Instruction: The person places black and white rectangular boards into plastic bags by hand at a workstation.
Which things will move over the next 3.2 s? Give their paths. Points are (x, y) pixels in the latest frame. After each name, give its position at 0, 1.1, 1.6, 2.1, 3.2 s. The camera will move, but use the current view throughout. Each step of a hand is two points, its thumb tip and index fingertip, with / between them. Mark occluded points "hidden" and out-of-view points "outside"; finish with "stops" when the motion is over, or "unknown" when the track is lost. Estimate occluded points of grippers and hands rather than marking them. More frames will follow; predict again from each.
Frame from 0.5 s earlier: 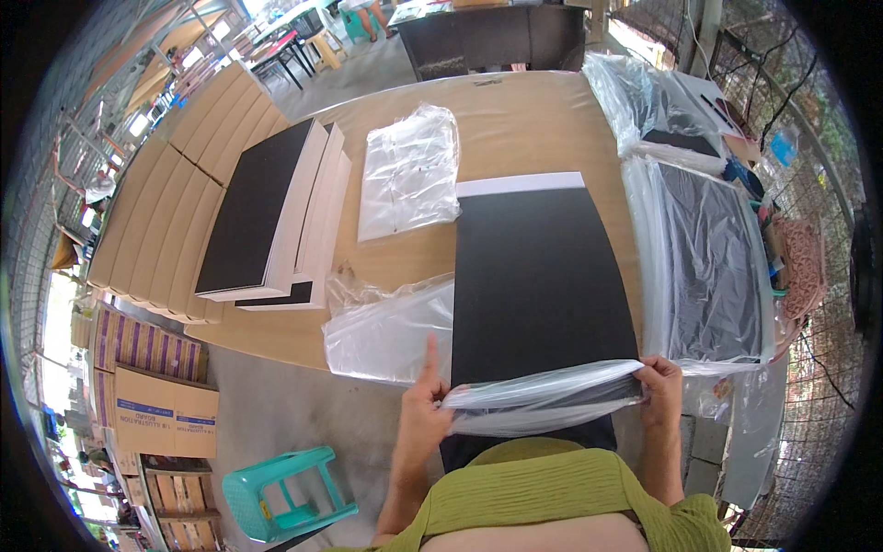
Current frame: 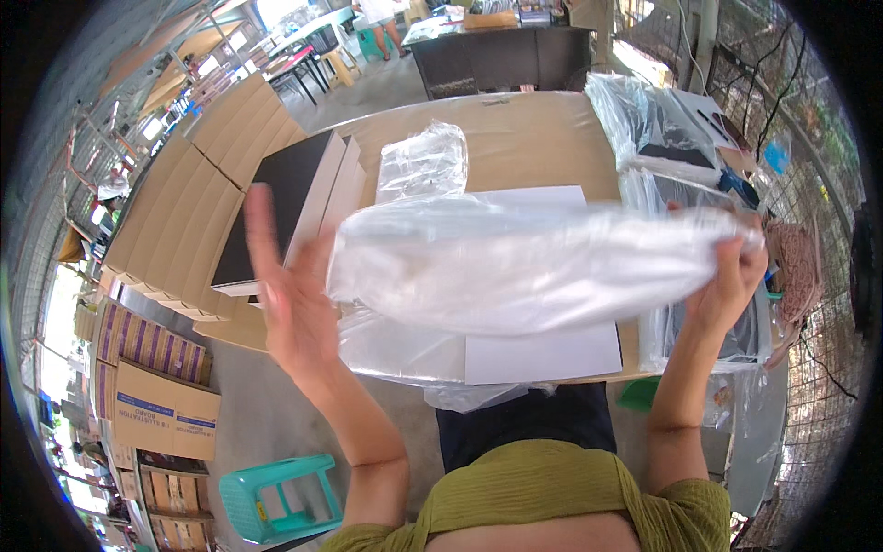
black and white rectangular board: (538, 269) (497, 336) (506, 324) (678, 244) (673, 261)
clear plastic bag: (538, 269) (489, 296) (502, 316) (678, 244) (673, 261)
left hand: (268, 286)/(272, 201) (407, 386)/(402, 347) (431, 466)/(434, 426) (592, 371)/(616, 340) (350, 365)/(343, 358)
right hand: (729, 233)/(717, 227) (598, 357)/(579, 318) (607, 433)/(586, 408) (753, 365)/(748, 348) (554, 320)/(534, 311)

